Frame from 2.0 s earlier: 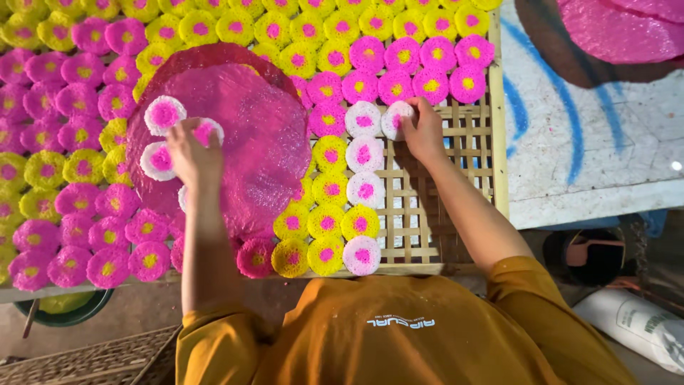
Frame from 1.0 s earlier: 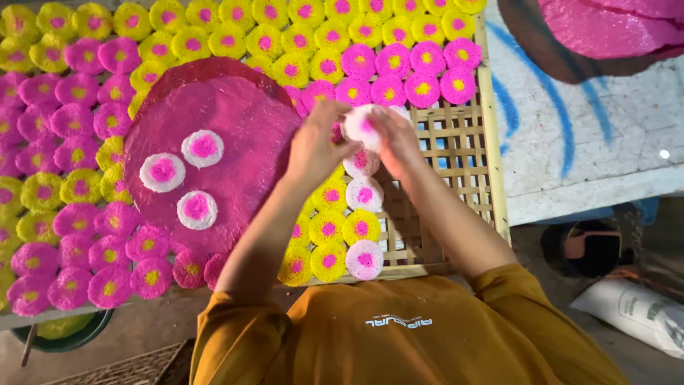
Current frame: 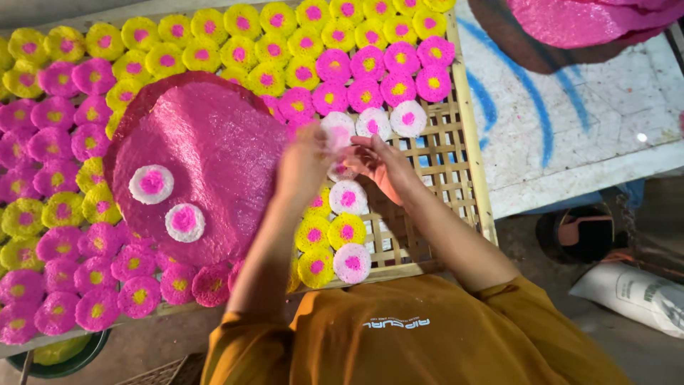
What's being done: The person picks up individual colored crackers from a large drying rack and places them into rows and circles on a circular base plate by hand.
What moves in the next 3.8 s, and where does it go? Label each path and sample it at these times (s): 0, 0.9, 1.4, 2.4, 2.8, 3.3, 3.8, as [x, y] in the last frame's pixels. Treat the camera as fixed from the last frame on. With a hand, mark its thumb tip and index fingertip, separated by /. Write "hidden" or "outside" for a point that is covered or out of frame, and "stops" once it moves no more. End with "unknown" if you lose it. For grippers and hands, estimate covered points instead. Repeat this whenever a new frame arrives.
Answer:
white cracker with pink center: [336, 134] [429, 118] [441, 122] stops
white cracker with pink center: [152, 184] [152, 184] [152, 184] [379, 166] [340, 164] stops
white cracker with pink center: [185, 222] [185, 222] [185, 222] [267, 198] [340, 191] [335, 209] [378, 214]
round pink plastic sheet: [200, 173] [200, 173] [204, 192] [238, 150] [300, 146] [320, 160] [293, 158]
left hand: [340, 158]/[328, 141] [162, 226]/[122, 226] [141, 214]/[142, 220] [195, 169]/[200, 141] [307, 167]/[317, 143] [298, 185]/[294, 168] [236, 184]/[232, 172]
right hand: [373, 144]/[359, 142] [420, 119]/[433, 96] [264, 191]/[255, 171] [381, 171]/[388, 147] [339, 203]/[329, 188] [358, 207]/[346, 207] [397, 213]/[389, 201]

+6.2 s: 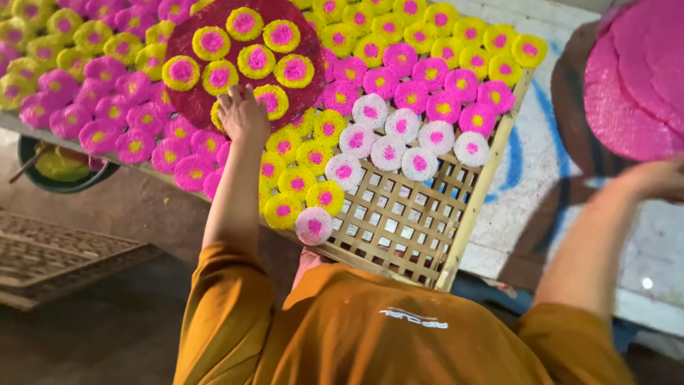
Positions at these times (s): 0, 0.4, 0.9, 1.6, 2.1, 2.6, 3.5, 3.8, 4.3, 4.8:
white cracker with pink center: [471, 149] [471, 149] [471, 149] [480, 138] [478, 136] [479, 150] stops
yellow cracker with pink center: [269, 102] [294, 96] [455, 163] [460, 165] [460, 165] [456, 159] [461, 180] stops
yellow cracker with pink center: [294, 71] [294, 71] [294, 71] [294, 71] [294, 71] [294, 71] [378, 189] [380, 191] [388, 193] [388, 193]
yellow cracker with pink center: [220, 115] [220, 115] [220, 115] [220, 115] [220, 115] [220, 115] [220, 115] [235, 126] [292, 160] [359, 220]
left hand: [264, 106]/[252, 89] [303, 103]/[293, 88] [350, 133]/[347, 116] [328, 125]/[325, 108] [311, 118]/[307, 105] [297, 72]/[286, 53] [291, 135]/[285, 125] [239, 126]/[225, 109] [303, 172]/[294, 156] [292, 156]/[283, 139]
right hand: [650, 149]/outside [401, 175]/[397, 166] [467, 164]/[467, 152] [485, 142]/[499, 133] [484, 135]/[497, 118] [462, 146]/[469, 132] [386, 190]/[395, 181] [388, 188]/[405, 174] [370, 186]/[356, 182] [364, 222]/[366, 208]

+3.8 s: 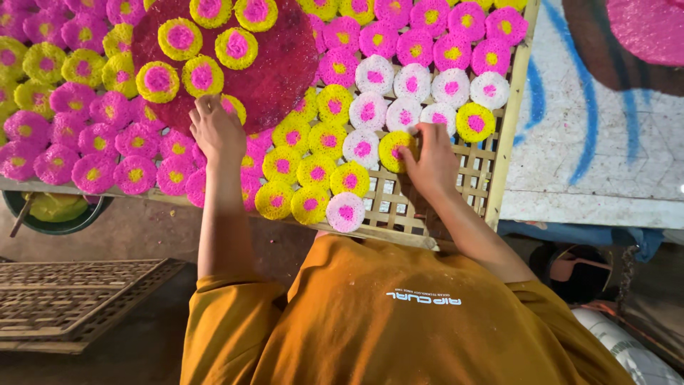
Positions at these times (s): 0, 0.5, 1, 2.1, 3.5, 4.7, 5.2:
yellow cracker with pink center: [398, 152] [456, 159] stops
yellow cracker with pink center: [227, 110] [298, 135] [378, 187] [411, 190] stops
yellow cracker with pink center: [236, 48] [236, 48] [236, 48] [341, 103] [416, 225] stops
yellow cracker with pink center: [202, 76] [202, 76] [202, 76] [202, 76] [210, 78] [444, 158] [484, 159]
left hand: [231, 110]/[212, 94] [312, 146]/[299, 131] [296, 132]/[283, 115] [343, 122]/[328, 101] [204, 80]/[181, 71] [365, 145]/[360, 123] [254, 11]/outside
right hand: [402, 147]/[418, 129] [384, 148]/[368, 147] [383, 187]/[382, 172] [390, 120]/[376, 115] [419, 205]/[421, 188] [442, 158]/[448, 139] [463, 173]/[476, 154]

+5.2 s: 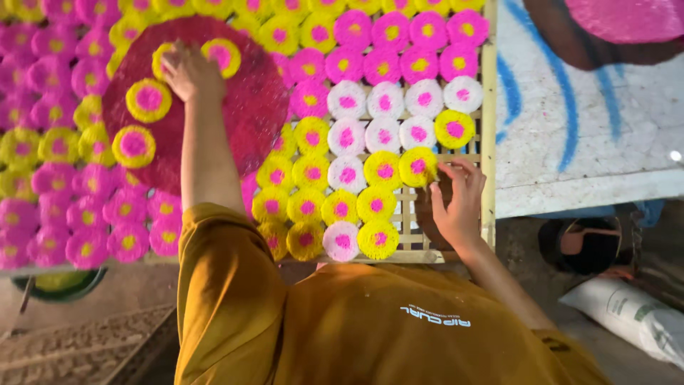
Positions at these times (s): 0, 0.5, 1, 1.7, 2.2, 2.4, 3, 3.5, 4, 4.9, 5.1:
yellow cracker with pink center: [454, 128] [454, 128] [454, 128] [454, 128] [481, 136] stops
yellow cracker with pink center: [219, 58] [342, 88] [462, 177] [483, 174] [480, 173] stops
yellow cracker with pink center: [149, 99] [149, 99] [149, 99] [149, 99] [149, 99] [149, 99] [169, 100] [418, 189] [425, 206] stops
left hand: [210, 60]/[187, 41] [335, 95]/[322, 82] [423, 158]/[419, 139] [288, 156]/[279, 143] [279, 153]/[269, 140] [249, 146]/[239, 136] [169, 105]/[146, 94] [413, 208]/[407, 159] [263, 170]/[249, 152] [129, 150]/[102, 151] [125, 141]/[93, 148]
right hand: [433, 184]/[441, 165] [412, 152]/[399, 144] [450, 172]/[453, 151] [486, 151]/[497, 131] [483, 134]/[501, 125] [486, 137]/[509, 119] [503, 158]/[512, 143] [435, 178]/[422, 165] [426, 202]/[432, 184] [476, 167]/[495, 158] [479, 168]/[500, 152]

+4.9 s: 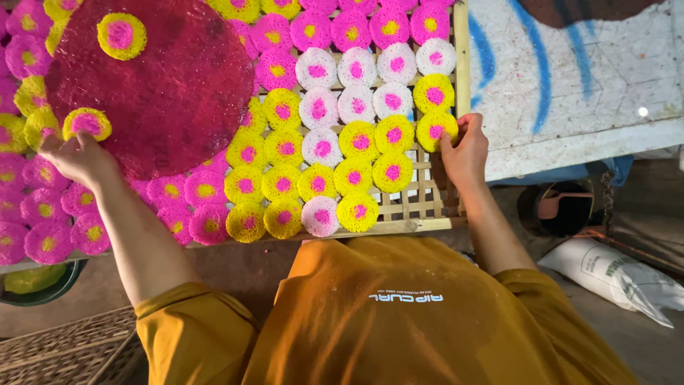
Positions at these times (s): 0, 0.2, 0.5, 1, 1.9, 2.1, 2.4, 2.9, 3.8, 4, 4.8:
round dark red plastic sheet: [150, 80] [150, 80] [150, 80] [150, 80] [150, 80] [150, 80] [150, 80] [150, 80] [150, 80] [150, 80] [196, 79]
yellow cracker with pink center: [87, 125] [87, 124] [78, 118] [65, 107] [431, 169] [434, 165] [422, 173] [417, 159] [427, 162] stops
yellow cracker with pink center: [122, 35] [122, 35] [122, 35] [122, 35] [122, 35] [122, 35] [122, 35] [128, 28] [400, 186] [392, 191] [367, 208]
left hand: [79, 130]/[49, 132] [75, 121]/[39, 129] [65, 118]/[36, 129] [53, 110]/[28, 95] [384, 167]/[378, 137] [367, 167]/[359, 142] [313, 158]/[301, 144] [134, 42]/[106, 44] [361, 188]/[356, 155] [337, 184]/[331, 159] [253, 104]/[254, 93]
right hand: [442, 133]/[460, 121] [444, 132]/[464, 113] [401, 136]/[414, 125] [407, 133]/[423, 116] [429, 167]/[432, 149] [426, 170]/[437, 146] [420, 172]/[433, 146] [397, 183]/[403, 165] [412, 182]/[410, 167] [398, 193]/[401, 177] [411, 157]/[409, 136]

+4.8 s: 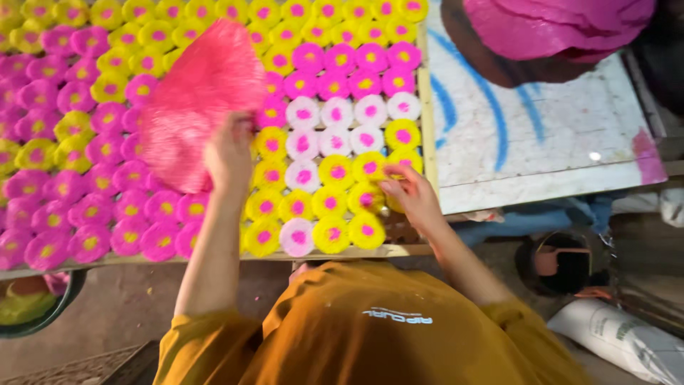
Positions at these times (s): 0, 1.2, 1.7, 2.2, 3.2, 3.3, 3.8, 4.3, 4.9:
round dark red plastic sheet: [203, 107] hidden outside hidden hidden hidden hidden hidden hidden
yellow cracker with pink center: hidden hidden hidden hidden outside outside outside outside [157, 233]
left hand: [249, 131]/[251, 123] [276, 241]/[266, 225] [229, 241]/[221, 224] [124, 288]/[117, 272] outside outside outside outside [152, 255]/[165, 227]

